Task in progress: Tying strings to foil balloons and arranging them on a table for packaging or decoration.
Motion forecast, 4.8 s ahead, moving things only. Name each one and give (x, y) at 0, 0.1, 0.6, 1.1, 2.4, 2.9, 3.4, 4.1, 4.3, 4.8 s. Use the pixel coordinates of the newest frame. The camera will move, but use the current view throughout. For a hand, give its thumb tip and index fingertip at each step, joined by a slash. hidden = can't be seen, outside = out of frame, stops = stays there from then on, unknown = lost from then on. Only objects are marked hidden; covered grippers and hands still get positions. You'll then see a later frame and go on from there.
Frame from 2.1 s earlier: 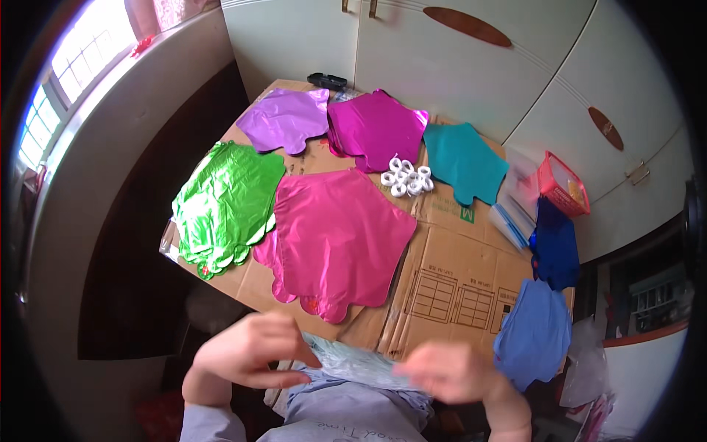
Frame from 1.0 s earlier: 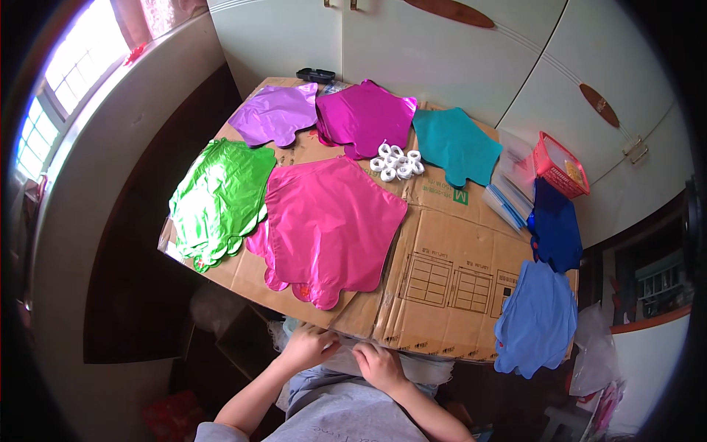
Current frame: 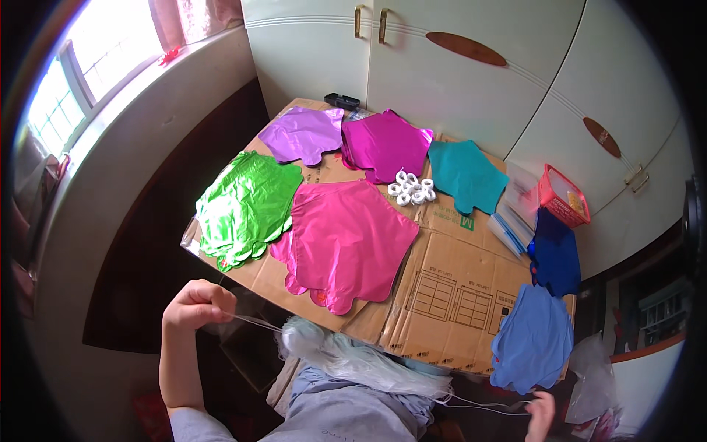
white string: (256, 322) (259, 329) (395, 355) (387, 407) (457, 296) (485, 214) (469, 239) (330, 397) (301, 368) (313, 381)
left hand: (217, 314)/(214, 317) (228, 332)/(220, 331) (392, 374)/(406, 361) (317, 344)/(328, 327) (446, 286)/(455, 251) (434, 148)/(444, 160) (431, 245)/(441, 243) (312, 392)/(315, 391) (302, 377)/(310, 377) (297, 374)/(295, 375)
right hand: (536, 406)/(536, 403) (510, 400)/(514, 385) (379, 368)/(374, 357) (433, 412)/(418, 411) (460, 283)/(456, 308) (496, 196)/(483, 213) (486, 239)/(481, 240) (342, 400)/(340, 396) (331, 402)/(330, 399) (334, 387)/(332, 384)

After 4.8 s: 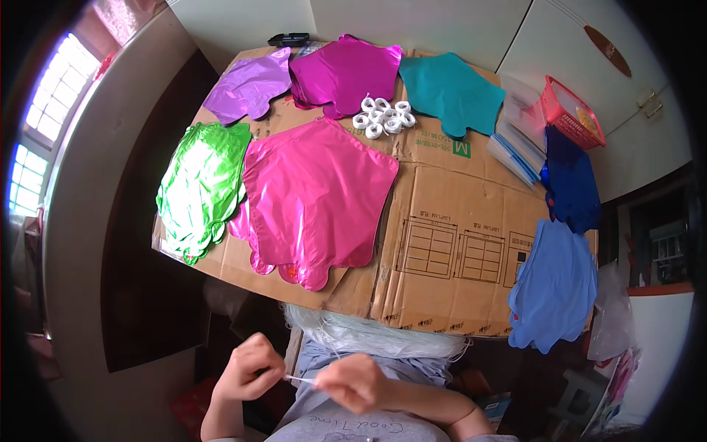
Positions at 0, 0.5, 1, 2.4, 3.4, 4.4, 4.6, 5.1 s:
white string: (296, 378) (256, 364) (283, 359) (262, 388) (319, 362) (360, 355) (353, 365) (357, 370)
left hand: (278, 373)/(277, 373) (263, 374)/(269, 372) (271, 362)/(273, 358) (259, 380)/(264, 387) (318, 372)/(328, 368) (346, 365)/(360, 359) (351, 372)/(367, 365) (347, 374)/(360, 371)
right hand: (320, 382)/(317, 379) (301, 373)/(303, 368) (294, 361)/(295, 357) (301, 372)/(305, 368) (341, 377)/(341, 373) (364, 382)/(364, 379) (369, 374)/(372, 371) (366, 372)/(371, 366)

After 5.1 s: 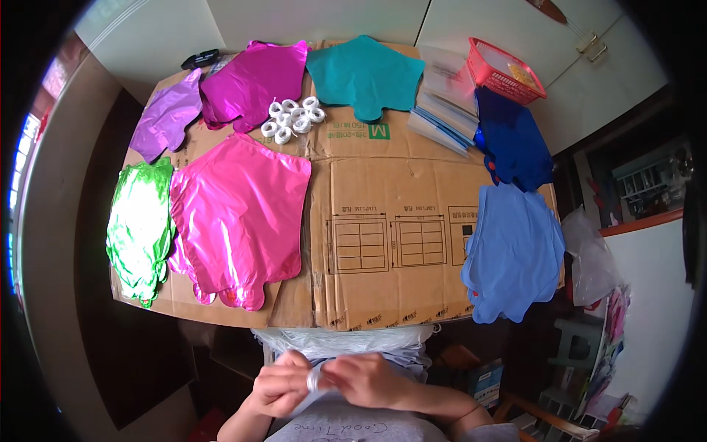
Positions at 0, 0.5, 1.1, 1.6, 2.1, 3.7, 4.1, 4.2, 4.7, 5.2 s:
white string: (314, 380) (328, 354) (339, 350) (338, 357) (323, 351) (295, 139) stops
left hand: (308, 384)/(319, 380) (323, 367)/(337, 352) (340, 361)/(345, 355) (334, 365)/(340, 359) (321, 358)/(312, 340) unknown
right hand: (325, 379)/(328, 373) (338, 362)/(336, 356) (345, 346)/(350, 340) (344, 363)/(332, 351) (334, 352)/(330, 345) (320, 172)/(320, 175) (353, 358)/(350, 352) (353, 348)/(352, 344) (339, 348)/(342, 345) (342, 352)/(344, 349)

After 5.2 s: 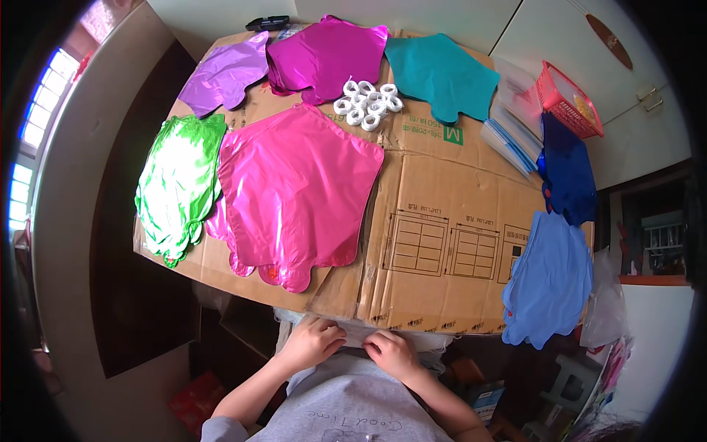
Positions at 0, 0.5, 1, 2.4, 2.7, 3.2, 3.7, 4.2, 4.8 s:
white string: hidden hidden (355, 351) (463, 402) (387, 375) (316, 417) (156, 341) (394, 382) (531, 359)
left hand: (340, 343)/(341, 336) (336, 348)/(345, 342) (344, 352)/(348, 340) (360, 359)/(361, 349) (202, 331)/(206, 337) (309, 437)/(296, 425) (52, 304)/(78, 323) (297, 345)/(290, 326) (319, 314)/(318, 307)
right hand: (364, 346)/(368, 343) (357, 338)/(359, 337) (364, 358)/(368, 354) (601, 433)/(612, 427) (567, 367)/(568, 365) (338, 401)/(323, 350) (378, 376)/(374, 375) (474, 413)/(452, 417) (632, 385)/(619, 393)

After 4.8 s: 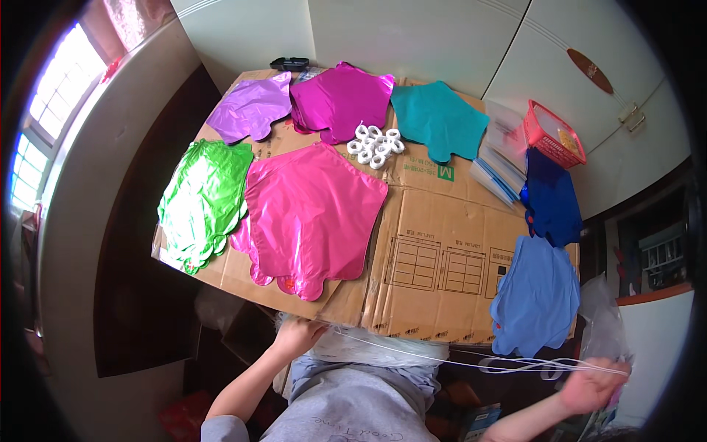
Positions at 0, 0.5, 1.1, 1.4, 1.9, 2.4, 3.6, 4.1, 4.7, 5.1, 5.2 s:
white string: (519, 364) (538, 372) (437, 358) (447, 337) (423, 324) (421, 308) (417, 345) (364, 349) (353, 377) (328, 389) (334, 349)
left hand: (324, 331)/(323, 324) (323, 331)/(321, 320) (406, 373)/(425, 312) (408, 360)/(430, 335) (356, 337)/(355, 342) (338, 306)/(346, 310) (308, 358)/(313, 358) (305, 370)/(306, 377) (341, 373)/(343, 369) (321, 381)/(329, 386) (325, 366)/(338, 365)

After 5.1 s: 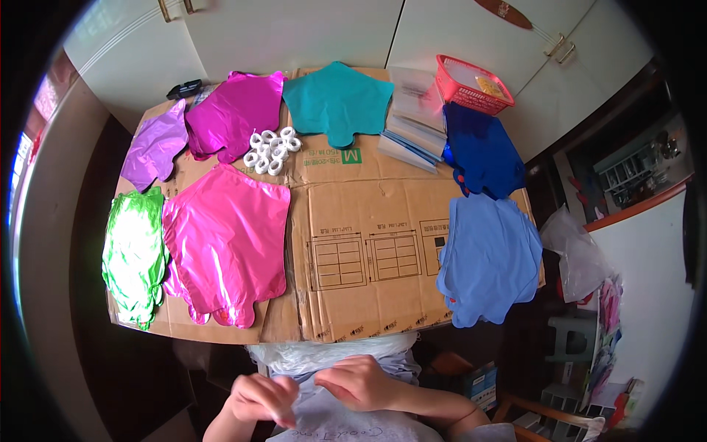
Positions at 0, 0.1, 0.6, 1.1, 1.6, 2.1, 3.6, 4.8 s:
white string: (289, 409) (285, 368) (279, 405) (299, 412) (285, 375) (258, 405) (281, 408) (332, 361)
left hand: (278, 403)/(285, 407) (281, 387)/(291, 384) (286, 405)/(292, 401) (278, 412)/(284, 413) (283, 388)/(291, 385) (262, 405)/(272, 400) (265, 414)/(273, 412) (332, 371)/(337, 361)
right hand: (320, 391)/(318, 387) (319, 402)/(318, 399) (317, 396)/(314, 395) (316, 405)/(318, 400) (311, 406)/(312, 404) (292, 391)/(291, 384) (296, 405)/(292, 401) (342, 361)/(341, 356)

